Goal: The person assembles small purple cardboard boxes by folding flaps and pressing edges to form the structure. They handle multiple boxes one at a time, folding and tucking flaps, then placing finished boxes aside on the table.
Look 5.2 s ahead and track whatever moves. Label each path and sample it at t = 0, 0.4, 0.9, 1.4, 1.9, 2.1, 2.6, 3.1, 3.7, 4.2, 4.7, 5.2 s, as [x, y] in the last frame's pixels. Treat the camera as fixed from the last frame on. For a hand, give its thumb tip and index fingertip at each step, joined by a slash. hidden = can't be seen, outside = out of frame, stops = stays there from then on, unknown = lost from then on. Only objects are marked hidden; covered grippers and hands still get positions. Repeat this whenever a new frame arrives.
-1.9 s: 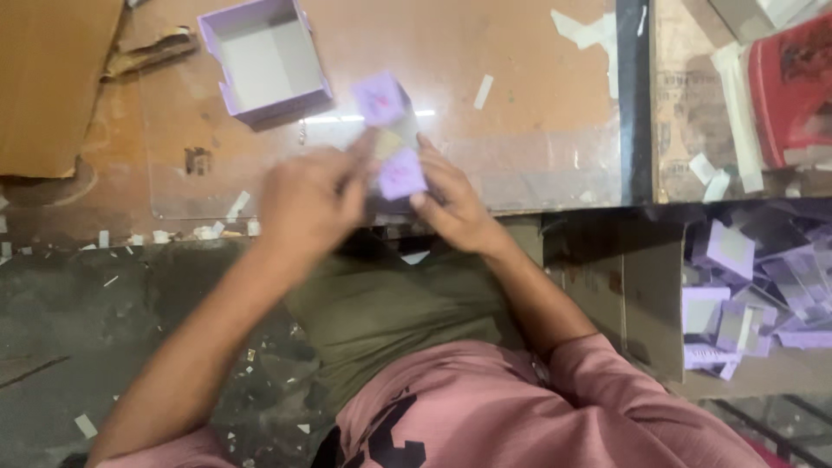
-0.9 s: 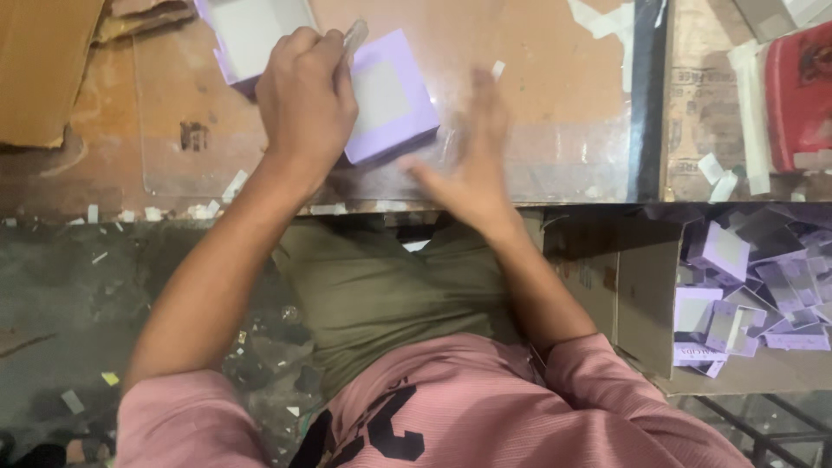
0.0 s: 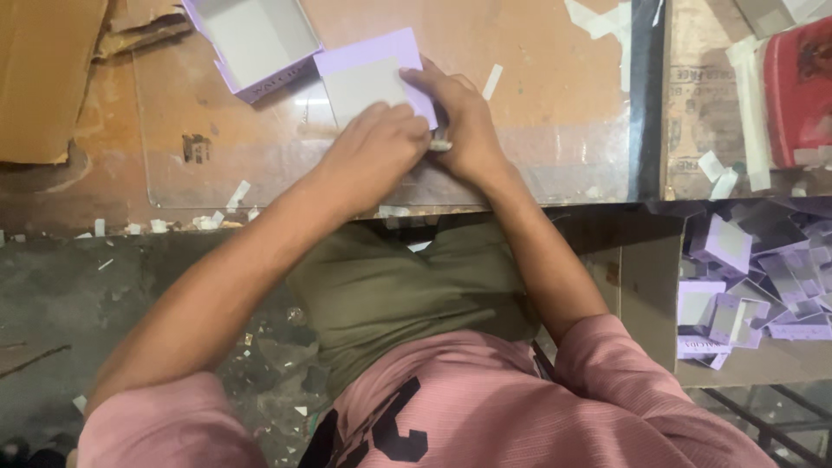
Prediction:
small purple cardboard box: [374, 86] [399, 90] [410, 97] [461, 131] [452, 124] [440, 124] [503, 104] [497, 67] [516, 60] [518, 50] [525, 52] [556, 82]
flat wooden smoothing tool: [429, 143] [315, 55] [311, 51] [333, 104] [421, 137] [442, 206] [383, 143] [431, 21] [519, 67] [523, 79] [509, 88] [493, 97]
left hand: [404, 155]/[416, 145] [342, 66]/[362, 58] [358, 85]/[382, 74] [412, 127]/[441, 106] [450, 170]/[457, 158] [436, 219]/[440, 210] [378, 155]/[383, 138] [416, 60]/[427, 18] [486, 97]/[505, 70] [486, 86]/[518, 48] [474, 57]/outside [460, 131]/[502, 72]
right hand: [415, 141]/[415, 68] [450, 110]/[437, 64] [413, 156]/[454, 70] [454, 187]/[502, 89] [446, 196]/[499, 72] [441, 184]/[485, 70] [519, 143]/[516, 96] [527, 79]/[536, 39] [485, 101]/[521, 46] [482, 100]/[513, 47] [477, 100]/[511, 46] [575, 82]/[577, 58]

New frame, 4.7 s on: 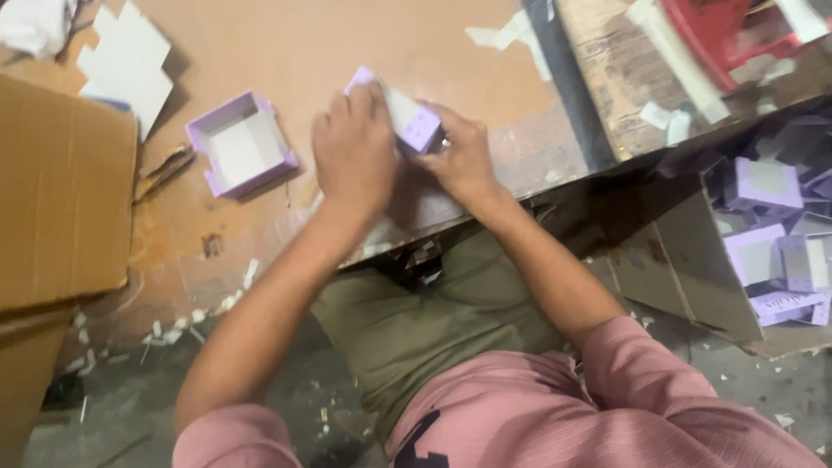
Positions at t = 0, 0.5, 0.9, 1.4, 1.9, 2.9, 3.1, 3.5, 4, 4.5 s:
small purple cardboard box: [394, 112] [452, 117] [479, 95] [383, 167] [383, 150] [383, 162] [393, 180] [676, 275] outside outside
small purple cardboard box: hidden hidden hidden hidden hidden [540, 132] [540, 132] [540, 132] [540, 132] [501, 137]
flat wooden smoothing tool: [408, 138] [391, 151] [364, 146] [361, 132] [381, 108] [289, 100] [286, 117] [319, 151] [310, 154] [339, 159]
left hand: [379, 124]/[372, 80] [381, 184]/[384, 133] [367, 164]/[355, 145] [341, 166]/[341, 127] [366, 149]/[372, 104] [293, 112]/[274, 78] [292, 130]/[275, 103] [315, 162]/[308, 149] [302, 176]/[300, 154] [339, 169]/[327, 160]
right hand: [408, 151]/[416, 101] [491, 104]/[494, 82] [432, 155]/[453, 112] [427, 196]/[423, 191] [422, 190]/[409, 175] [446, 155]/[415, 149] [471, 199]/[441, 194] [722, 342]/[720, 331] [701, 213]/[722, 203] [482, 182]/[486, 177]

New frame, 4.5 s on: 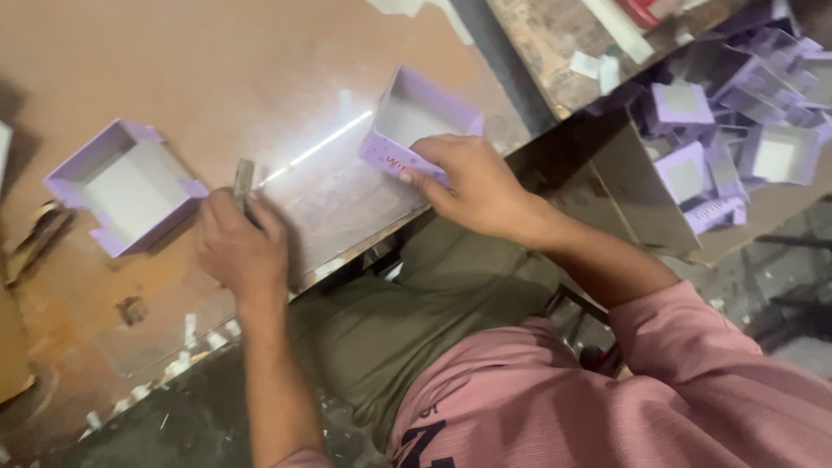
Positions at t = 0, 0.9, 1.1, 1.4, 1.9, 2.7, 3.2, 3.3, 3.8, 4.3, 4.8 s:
small purple cardboard box: [419, 127] [302, 207] [315, 206] [292, 196] [252, 169] [264, 194] [242, 187] [238, 182] [245, 185] [276, 166] [275, 158]
flat wooden smoothing tool: [243, 185] [259, 157] [272, 168] [354, 210] [243, 162] [213, 177] [189, 152] [188, 141] [212, 205] [272, 185] [209, 109]
left hand: [246, 196]/[229, 190] [256, 187]/[245, 133] [268, 205]/[263, 147] [333, 248]/[337, 194] [242, 200]/[228, 149] [197, 196]/[171, 138] [169, 188]/[166, 158] [180, 189]/[170, 156] [230, 233]/[227, 190] [258, 220]/[254, 177] [195, 139]/[186, 98]
right hand: [410, 175]/[413, 167] [355, 230]/[327, 198] [359, 221]/[344, 206] [355, 216]/[353, 218] [335, 205]/[314, 192] [306, 211]/[296, 194] [300, 210]/[297, 201] [299, 210]/[295, 199] [312, 199]/[290, 176] [330, 207]/[307, 181] [325, 183]/[308, 174]

